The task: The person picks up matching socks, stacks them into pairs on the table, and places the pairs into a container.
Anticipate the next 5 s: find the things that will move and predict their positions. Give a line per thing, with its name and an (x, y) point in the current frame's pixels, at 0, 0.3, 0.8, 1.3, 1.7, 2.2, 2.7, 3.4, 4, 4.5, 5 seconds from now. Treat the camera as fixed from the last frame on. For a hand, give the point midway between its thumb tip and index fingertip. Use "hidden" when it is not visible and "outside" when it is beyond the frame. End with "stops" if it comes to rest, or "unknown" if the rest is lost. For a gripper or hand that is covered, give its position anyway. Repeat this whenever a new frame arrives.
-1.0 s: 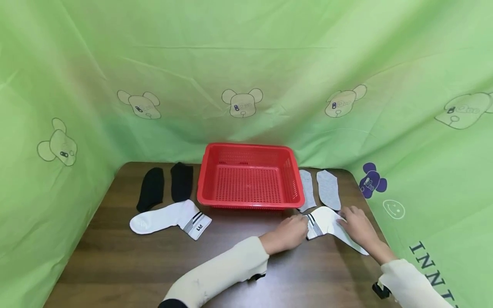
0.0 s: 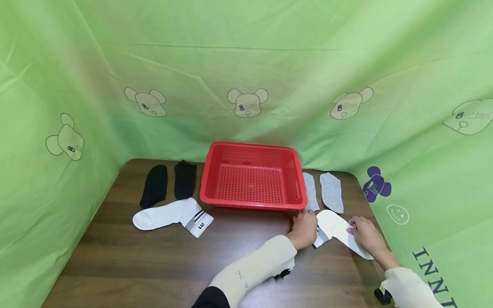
white crew sock with black stripes: (336, 225) (337, 225) (335, 231) (299, 229) (272, 228) (263, 229) (262, 229) (262, 229) (263, 229) (263, 228) (265, 226)
left hand: (318, 223) (318, 226) (314, 230) (274, 230) (248, 226) (238, 227) (237, 228) (247, 242) (242, 247) (242, 246) (240, 234)
right hand: (356, 230) (357, 230) (355, 231) (318, 228) (294, 228) (283, 228) (282, 231) (284, 246) (294, 255) (294, 252) (299, 242)

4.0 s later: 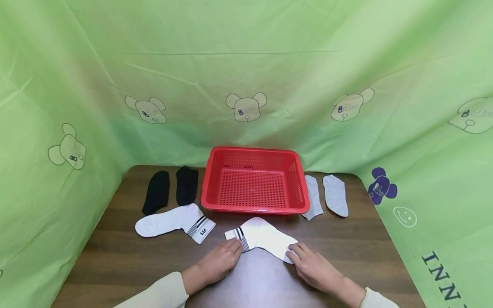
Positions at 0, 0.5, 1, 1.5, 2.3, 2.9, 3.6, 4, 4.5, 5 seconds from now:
left hand: (244, 252) (244, 251) (241, 239) (241, 230) (238, 225) (238, 226) (227, 231) (165, 217) (146, 224) (143, 229)
right hand: (297, 260) (296, 257) (301, 247) (308, 233) (298, 224) (298, 226) (286, 232) (232, 241) (205, 228) (207, 223)

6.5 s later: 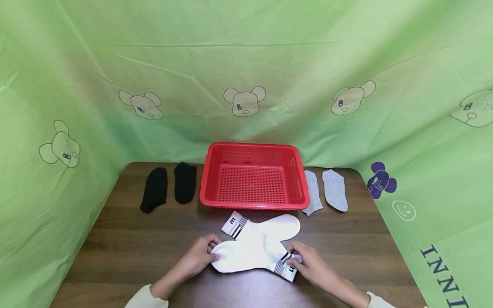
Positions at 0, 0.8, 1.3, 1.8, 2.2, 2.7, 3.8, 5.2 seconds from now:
white crew sock with black stripes: (257, 253) (263, 259) (262, 259) (263, 257) (266, 248) (270, 245) (264, 268) (262, 255)
left hand: (225, 256) (233, 264) (239, 277) (237, 277) (236, 267) (234, 241) (230, 254) (280, 255)
right hand: (291, 262) (298, 266) (297, 284) (297, 275) (308, 258) (314, 237) (300, 257) (282, 248)

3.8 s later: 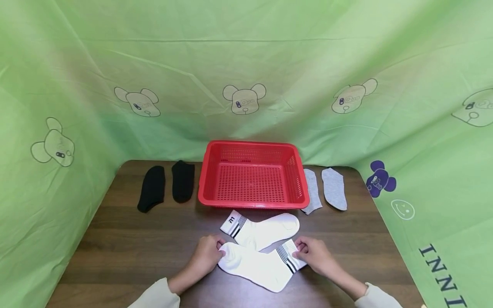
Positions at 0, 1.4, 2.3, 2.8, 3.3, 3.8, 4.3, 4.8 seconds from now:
white crew sock with black stripes: (263, 268) (262, 256) (242, 239) (241, 235) (254, 235) (256, 238) (260, 234) (261, 233)
left hand: (229, 254) (280, 256) (245, 224) (220, 206) (222, 215) (225, 230) (230, 228) (233, 227)
right hand: (299, 256) (281, 248) (243, 241) (270, 244) (301, 231) (300, 223) (302, 221) (302, 218)

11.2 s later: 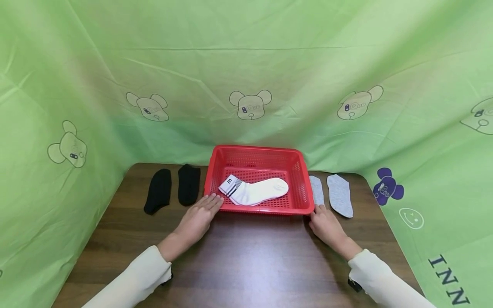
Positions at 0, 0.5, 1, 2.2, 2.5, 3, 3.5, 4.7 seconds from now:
gray ankle sock: (317, 193) (317, 206) (310, 225) (290, 234) (292, 235) (286, 240) (265, 232) (255, 232)
left hand: (221, 208) (222, 208) (223, 208) (270, 236) (273, 233) (262, 236) (243, 224) (245, 242)
right hand: (318, 219) (315, 230) (297, 245) (316, 225) (319, 228) (310, 236) (289, 233) (277, 241)

